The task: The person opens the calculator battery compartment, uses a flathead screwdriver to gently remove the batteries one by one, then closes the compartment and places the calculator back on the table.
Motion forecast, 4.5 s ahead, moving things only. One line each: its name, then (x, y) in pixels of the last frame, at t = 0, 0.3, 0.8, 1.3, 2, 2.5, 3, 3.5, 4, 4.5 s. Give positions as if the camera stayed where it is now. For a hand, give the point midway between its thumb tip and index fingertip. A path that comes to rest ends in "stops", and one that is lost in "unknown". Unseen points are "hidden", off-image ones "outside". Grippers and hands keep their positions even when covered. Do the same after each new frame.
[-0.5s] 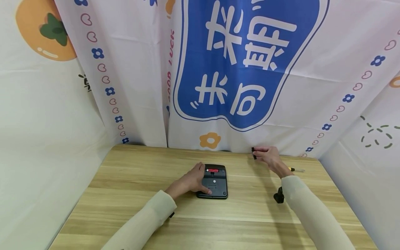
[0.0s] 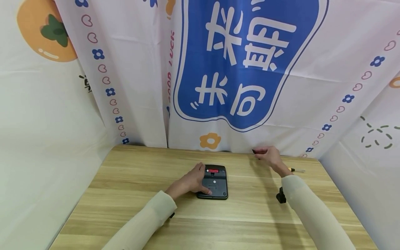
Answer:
black battery cover: (255, 152) (255, 154) (256, 157) (256, 159) stops
yellow-handled screwdriver: (292, 169) (292, 169) (292, 169) (292, 169) (292, 169) (292, 169) (292, 169) (292, 169) (280, 168) (280, 168)
right hand: (248, 153) (249, 155) (248, 159) (248, 160) (249, 160) (254, 158) (261, 163) (266, 166) stops

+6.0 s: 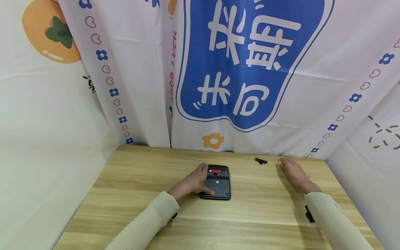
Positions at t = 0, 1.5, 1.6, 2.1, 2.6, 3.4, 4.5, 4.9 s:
yellow-handled screwdriver: (281, 163) (290, 164) (291, 163) (290, 158) (282, 157) (267, 158) (250, 159) (245, 159)
right hand: (274, 163) (286, 147) (287, 147) (292, 145) (287, 146) (271, 144) (255, 144) (250, 144)

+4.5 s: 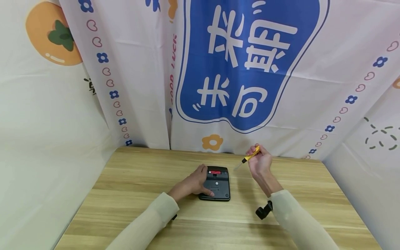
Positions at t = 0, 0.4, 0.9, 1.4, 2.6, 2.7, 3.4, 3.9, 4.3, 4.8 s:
yellow-handled screwdriver: (249, 156) (245, 156) (239, 156) (235, 157) (229, 158) (229, 158) (228, 159) (230, 161) (235, 162) (226, 160)
right hand: (254, 145) (249, 145) (242, 145) (238, 145) (228, 147) (226, 147) (223, 150) (228, 150) (237, 152) (222, 152)

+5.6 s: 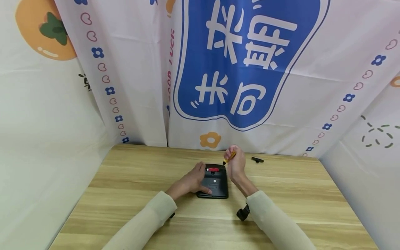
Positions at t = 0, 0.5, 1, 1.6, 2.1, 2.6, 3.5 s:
yellow-handled screwdriver: (228, 160) (232, 160) (236, 160) (237, 162) (239, 162) (245, 160) (262, 158)
right hand: (227, 150) (235, 151) (239, 152) (242, 155) (245, 155) (251, 154) (268, 153)

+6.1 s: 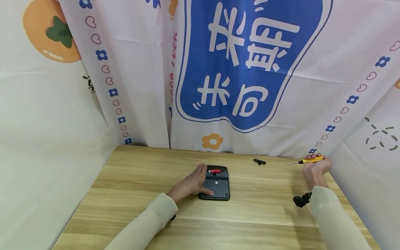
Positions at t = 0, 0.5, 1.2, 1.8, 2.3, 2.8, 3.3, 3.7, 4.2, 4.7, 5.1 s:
yellow-handled screwdriver: (308, 160) (310, 158) hidden hidden (293, 168) (292, 171) (294, 172) (300, 175) stops
right hand: (315, 155) (304, 147) (284, 158) (286, 166) (280, 168) (279, 171) (278, 172) (278, 172) (277, 169) (277, 168) (276, 166)

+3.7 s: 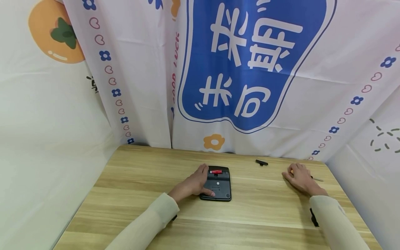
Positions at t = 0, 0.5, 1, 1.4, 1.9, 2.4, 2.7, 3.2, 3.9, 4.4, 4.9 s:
right hand: (280, 173) (279, 170) (279, 169) (278, 167) (274, 165) (270, 165) (267, 165) (262, 165) (255, 166) (248, 167) (243, 168)

